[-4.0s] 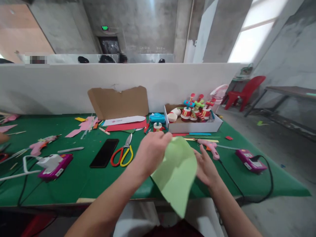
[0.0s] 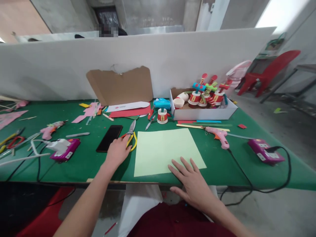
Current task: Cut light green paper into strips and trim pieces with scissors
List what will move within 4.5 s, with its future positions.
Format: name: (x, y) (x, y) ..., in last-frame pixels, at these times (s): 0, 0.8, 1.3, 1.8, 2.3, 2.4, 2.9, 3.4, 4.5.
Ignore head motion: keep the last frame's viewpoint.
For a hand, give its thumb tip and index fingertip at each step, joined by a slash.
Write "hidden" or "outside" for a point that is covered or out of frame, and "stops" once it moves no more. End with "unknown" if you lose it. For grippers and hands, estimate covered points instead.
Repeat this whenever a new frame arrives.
scissors with red and yellow handles: (129, 136) (132, 130) stops
left hand: (128, 145)/(128, 135) (153, 172)/(158, 175) (147, 168)/(151, 170) (140, 161)/(136, 167) (140, 160)/(136, 165) (140, 160)/(136, 165) (140, 160)/(137, 165) (140, 160)/(137, 164) (139, 163)/(137, 168)
right hand: (171, 187)/(168, 166) (184, 166)/(176, 164) (189, 166)/(185, 168) (193, 162)/(195, 166) (192, 161)/(195, 164) (192, 161)/(195, 165) (192, 162)/(197, 166) (192, 162)/(196, 166) (194, 164)/(196, 169)

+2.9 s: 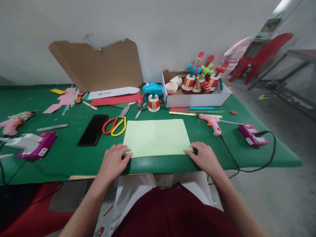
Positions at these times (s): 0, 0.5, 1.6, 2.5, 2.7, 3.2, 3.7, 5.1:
light green paper sheet: (157, 138) (156, 138) (156, 139) (152, 158) (151, 156) (151, 150) (152, 152) (154, 131)
left hand: (131, 151)/(128, 156) (131, 151)/(128, 156) (130, 155)/(128, 160) (118, 164)/(127, 163) (117, 171)/(128, 165) (120, 159)/(117, 162) (120, 156)/(112, 165) (106, 129)/(106, 130)
right hand: (186, 149)/(190, 153) (186, 150)/(189, 153) (187, 152)/(189, 157) (201, 194)/(184, 156) (191, 169)/(182, 164) (189, 148)/(190, 154) (186, 151)/(183, 146) (199, 131)/(207, 113)

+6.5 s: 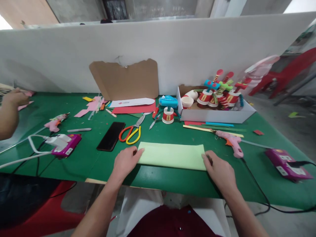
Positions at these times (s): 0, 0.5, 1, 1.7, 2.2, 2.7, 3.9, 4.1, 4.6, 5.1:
left hand: (142, 149)/(136, 158) (140, 152)/(137, 158) (140, 151)/(136, 158) (140, 151)/(134, 160) (141, 152)/(135, 161) (140, 152)/(134, 161) (144, 156)/(163, 158) (146, 158)/(163, 161) (154, 162)/(159, 163) (158, 163)/(157, 167)
right hand: (205, 157)/(205, 160) (204, 156)/(204, 159) (205, 156)/(205, 159) (204, 158)/(202, 159) (204, 156)/(207, 162) (204, 156)/(207, 161) (193, 160)/(177, 157) (191, 161)/(176, 161) (190, 161)/(178, 159) (169, 156)/(173, 147)

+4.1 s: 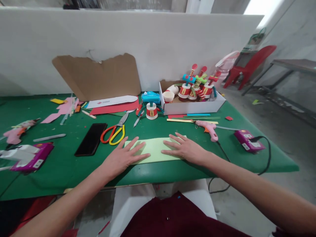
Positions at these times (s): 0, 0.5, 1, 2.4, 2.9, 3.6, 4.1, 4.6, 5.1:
light green paper sheet: (156, 150) (156, 149) (156, 150) (155, 150) (154, 150) (155, 150) (156, 151) (160, 150) (151, 145)
left hand: (133, 155)/(150, 155) (140, 157)/(146, 158) (145, 158)/(145, 162) (136, 153)/(135, 139) (139, 152)/(138, 140) (138, 152)/(138, 140) (139, 152)/(138, 140) (141, 150)/(142, 139) (159, 133)/(153, 134)
right hand: (176, 151)/(162, 153) (175, 150)/(165, 151) (156, 149)/(159, 140) (170, 148)/(174, 135) (154, 146)/(157, 133) (154, 151)/(157, 136) (169, 149)/(172, 134) (179, 143)/(178, 136) (163, 119)/(162, 113)

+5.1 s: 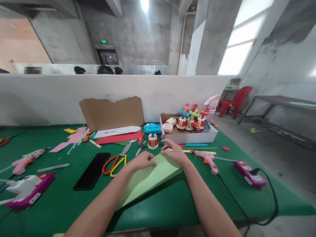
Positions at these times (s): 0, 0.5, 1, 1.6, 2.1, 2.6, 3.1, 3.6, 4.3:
light green paper sheet: (151, 176) (148, 185) (144, 190) (142, 195) (141, 195) stops
left hand: (158, 164)/(153, 165) (157, 159)/(153, 162) (155, 153)/(155, 155) stops
right hand: (162, 150)/(161, 143) (168, 145)/(164, 146) (157, 156)/(156, 156) (156, 155)/(154, 157) stops

